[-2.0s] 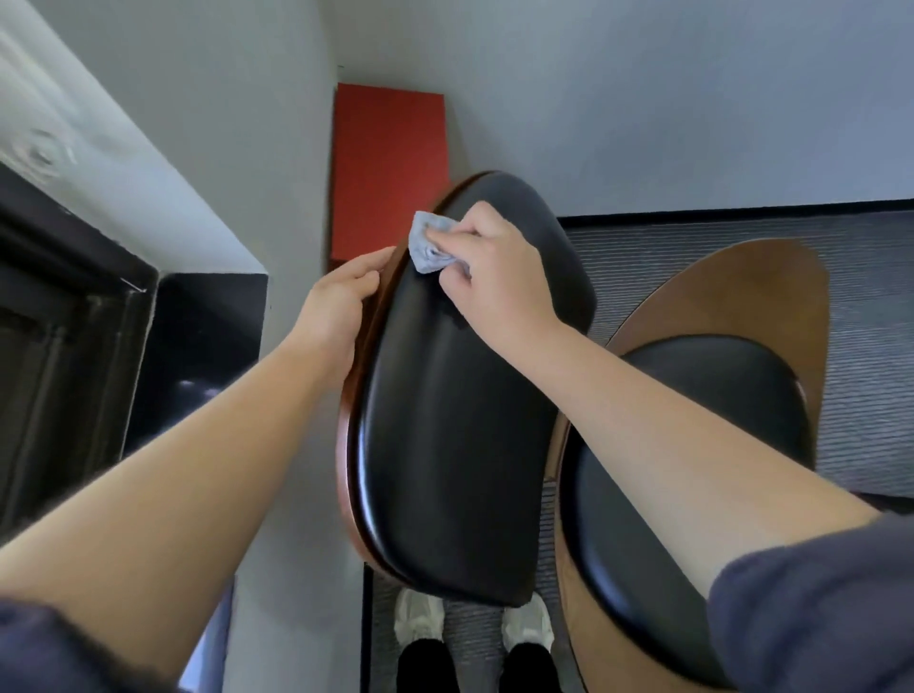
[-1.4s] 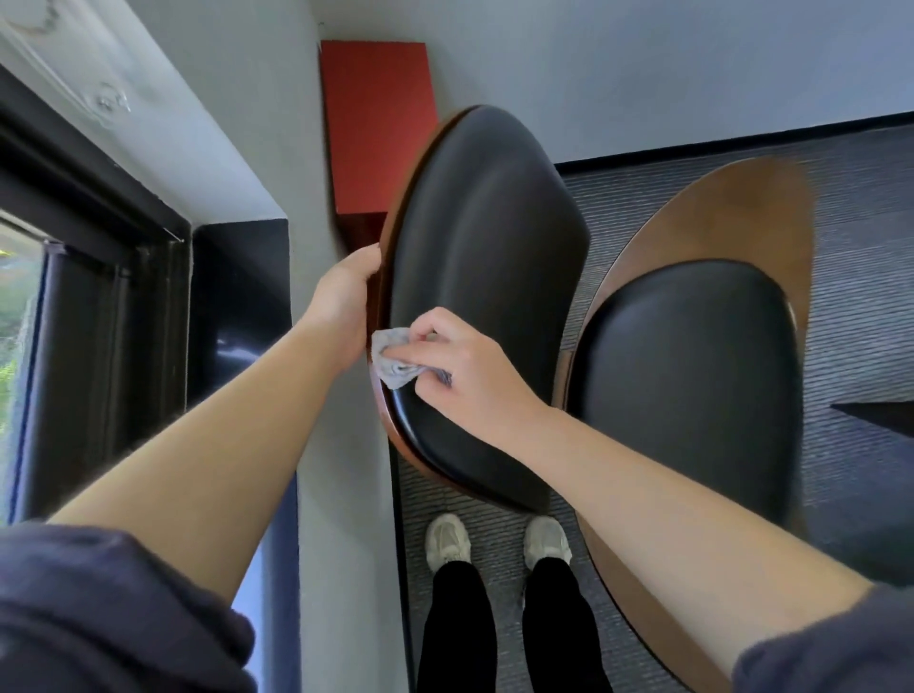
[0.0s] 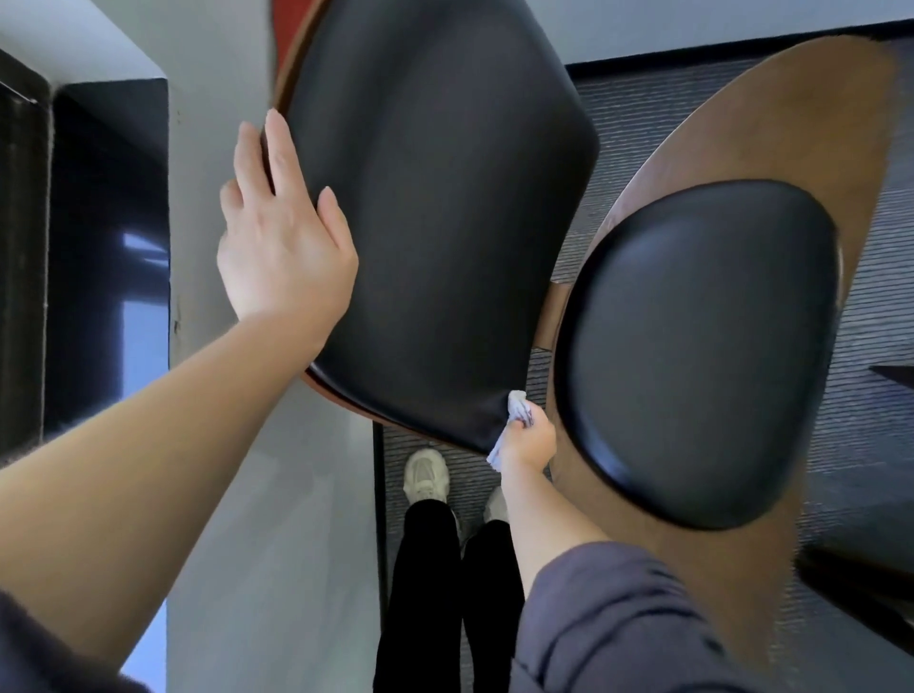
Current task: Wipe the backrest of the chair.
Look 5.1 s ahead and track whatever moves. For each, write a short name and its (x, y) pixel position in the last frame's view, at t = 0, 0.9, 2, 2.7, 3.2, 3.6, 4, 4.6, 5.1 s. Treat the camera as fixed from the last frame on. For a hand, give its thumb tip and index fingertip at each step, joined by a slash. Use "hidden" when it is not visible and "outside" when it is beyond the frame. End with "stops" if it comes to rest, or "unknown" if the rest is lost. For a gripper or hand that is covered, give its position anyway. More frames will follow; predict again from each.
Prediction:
small pale patterned cloth: (511, 423) (399, 355) (522, 396) (393, 264) (496, 289) (529, 345) (470, 228) (366, 140) outside
left hand: (317, 193)/(265, 118) (289, 183)/(260, 106) (305, 189)/(270, 118) (273, 169)/(269, 113) (305, 183)/(268, 117) (305, 188)/(268, 121) (305, 184)/(268, 117) (285, 171)/(278, 107) (303, 57)/outside
right hand: (520, 427)/(515, 407) (407, 355)/(402, 329) (525, 379)/(520, 379) (393, 257)/(393, 232) (498, 293)/(489, 277) (538, 334)/(530, 332) (472, 223)/(475, 214) (380, 168)/(371, 134) (433, 25)/outside

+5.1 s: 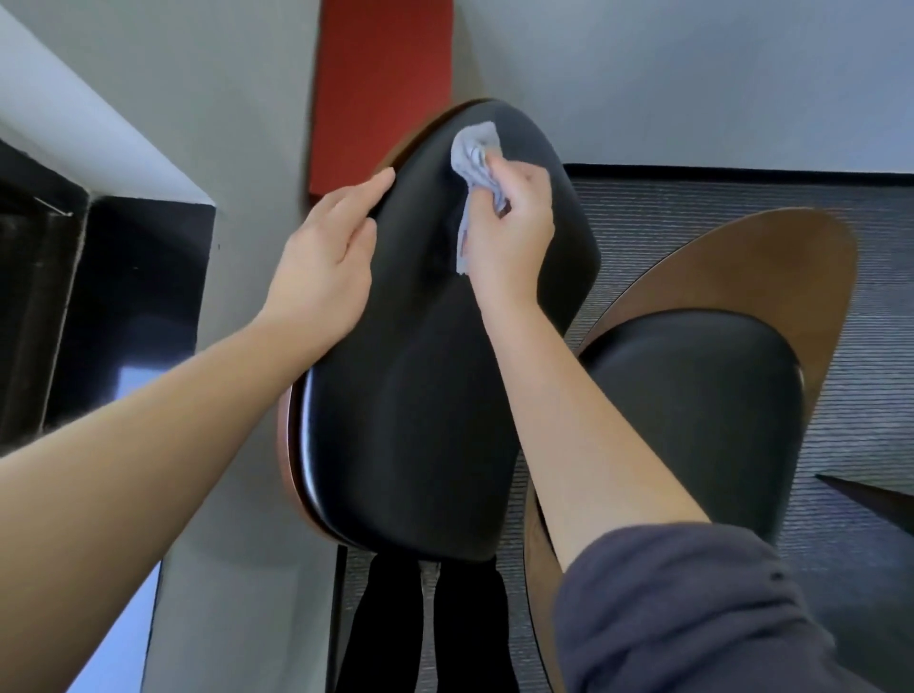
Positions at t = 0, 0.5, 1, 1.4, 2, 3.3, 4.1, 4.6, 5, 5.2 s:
small pale patterned cloth: (474, 171) (447, 250) (505, 232) (456, 291) (580, 249) (474, 281) (500, 326) (526, 347) (559, 346) (565, 291)
left hand: (360, 221)/(384, 170) (393, 205)/(400, 145) (451, 187)/(447, 106) (450, 190)/(450, 108) (499, 170)/(505, 87) (456, 216)/(472, 142) (447, 247)/(459, 170) (497, 320)/(527, 261) (497, 328)/(529, 269) (499, 327)/(530, 269)
right hand: (482, 196)/(477, 159) (460, 279)/(448, 254) (508, 240)/(508, 216) (465, 304)/(450, 292) (586, 254)/(569, 252) (475, 299)/(480, 278) (500, 331)/(497, 313) (524, 352)/(516, 338) (561, 341)/(560, 334) (568, 288)/(565, 279)

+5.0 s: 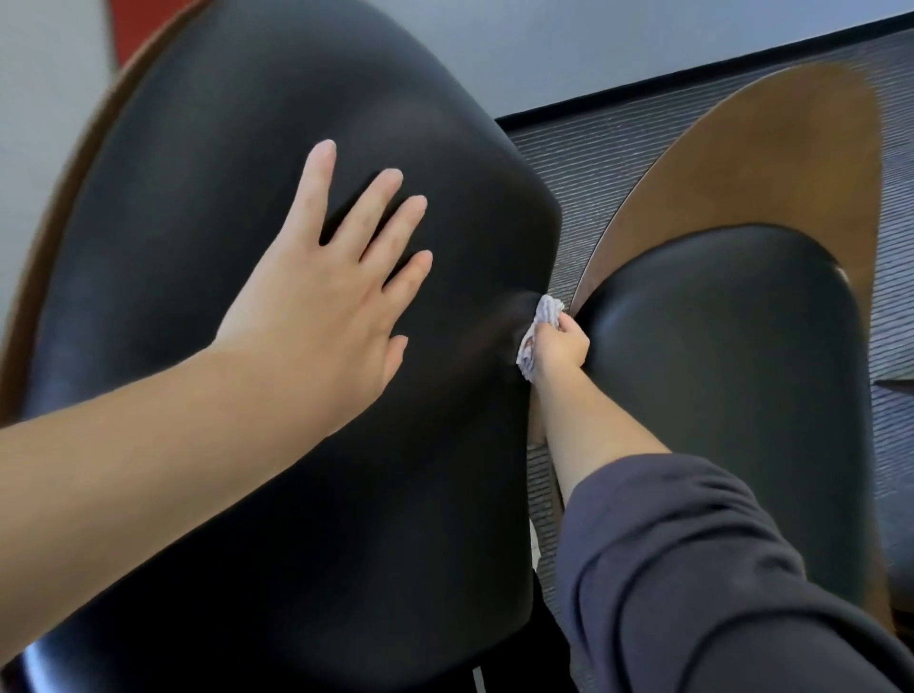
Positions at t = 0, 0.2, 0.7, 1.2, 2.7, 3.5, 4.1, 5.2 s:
small pale patterned cloth: (538, 327) (522, 257) (542, 321) (459, 348) (483, 439) (442, 409) (513, 454) (459, 369)
left hand: (420, 338)/(445, 237) (422, 336)/(445, 236) (419, 339)/(437, 229) (417, 329)/(435, 227) (330, 420)/(345, 301) (330, 411)/(337, 293) (333, 412)/(341, 301) (378, 362)/(375, 248)
right hand: (539, 321)/(536, 313) (524, 251)/(518, 241) (542, 312)/(532, 310) (456, 352)/(451, 325) (483, 441)/(466, 426) (441, 419)/(437, 389) (510, 440)/(511, 426) (458, 362)/(444, 343)

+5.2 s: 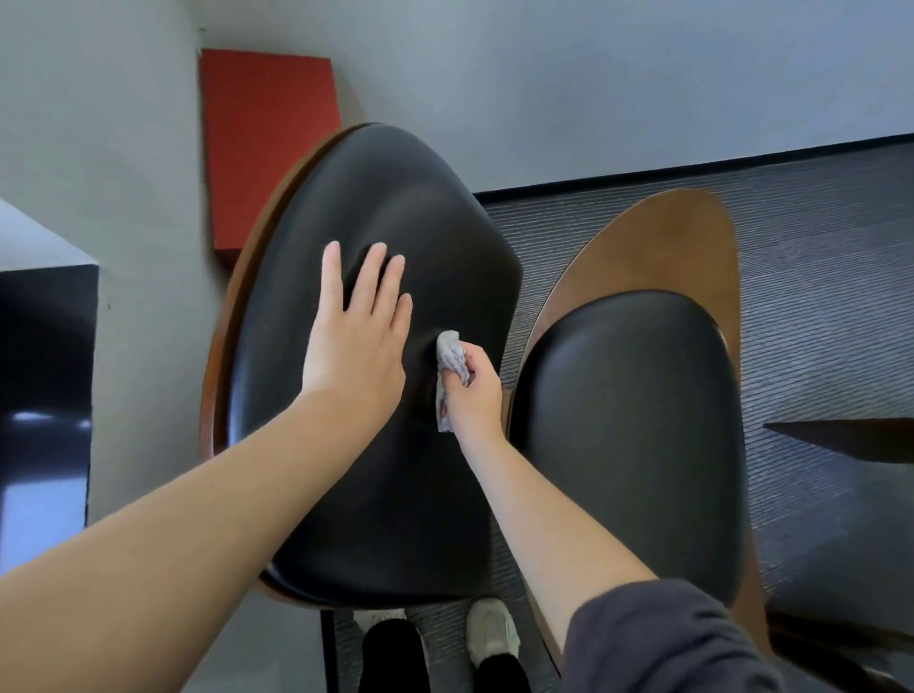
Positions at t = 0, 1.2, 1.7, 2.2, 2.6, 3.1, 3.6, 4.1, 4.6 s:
small pale patterned cloth: (448, 369) (507, 348) (488, 466) (511, 322) (492, 357) (469, 501) (501, 304) (463, 386) (444, 447)
left hand: (408, 346)/(412, 276) (480, 344)/(497, 297) (484, 345)/(496, 299) (475, 336)/(491, 289) (476, 337)/(492, 290) (460, 358)/(473, 306) (451, 348)/(466, 294) (451, 351)/(467, 299) (408, 349)/(425, 285)
right hand: (449, 364)/(439, 350) (510, 357)/(505, 348) (493, 480)/(487, 468) (511, 331)/(505, 323) (496, 368)/(491, 357) (485, 510)/(469, 503) (504, 313)/(495, 302) (470, 400)/(462, 383) (455, 464)/(438, 447)

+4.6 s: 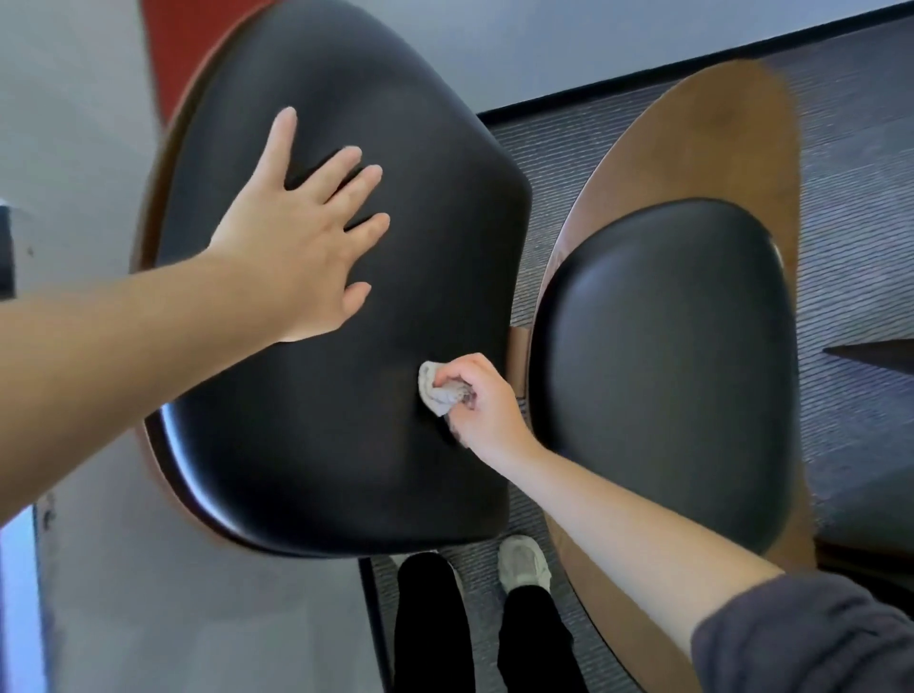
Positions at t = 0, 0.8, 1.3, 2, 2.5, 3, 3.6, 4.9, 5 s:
small pale patterned cloth: (441, 390) (431, 256) (393, 399) (419, 151) (331, 321) (351, 166) (316, 94) (348, 433) (374, 442)
left hand: (377, 280)/(393, 203) (377, 273)/(385, 207) (289, 228)/(283, 130) (267, 209)/(244, 96) (214, 187)/(219, 91) (176, 170)/(171, 88) (162, 181)/(160, 90) (247, 308)/(208, 209) (264, 313)/(219, 211)
right hand: (455, 407)/(433, 390) (435, 258)/(417, 241) (414, 413)/(383, 398) (429, 152)/(408, 137) (351, 328)/(319, 318) (365, 176)/(340, 145) (349, 113)/(303, 71) (360, 423)/(344, 446) (384, 432)/(373, 456)

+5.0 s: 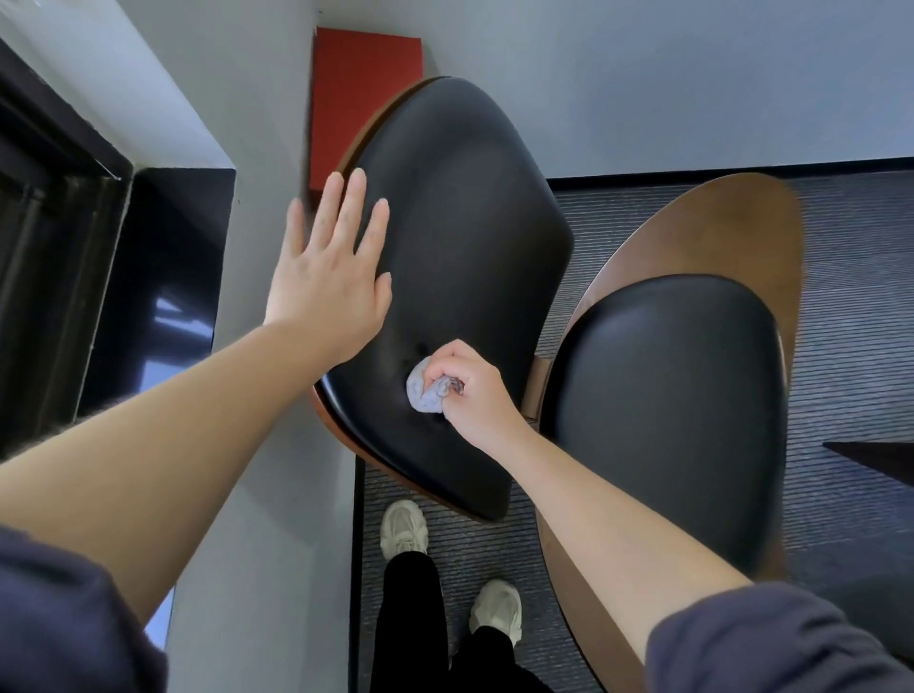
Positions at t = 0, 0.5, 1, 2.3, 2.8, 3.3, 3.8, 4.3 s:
small pale patterned cloth: (428, 387) (509, 419) (575, 464) (867, 550) outside outside outside outside
left hand: (387, 266)/(378, 195) (457, 334)/(462, 276) (496, 398)/(506, 354) (855, 585)/(864, 543) outside outside outside outside
right hand: (436, 382)/(426, 396) (532, 419)/(509, 423) (595, 477)/(574, 468) (882, 544)/(855, 521) outside outside outside outside

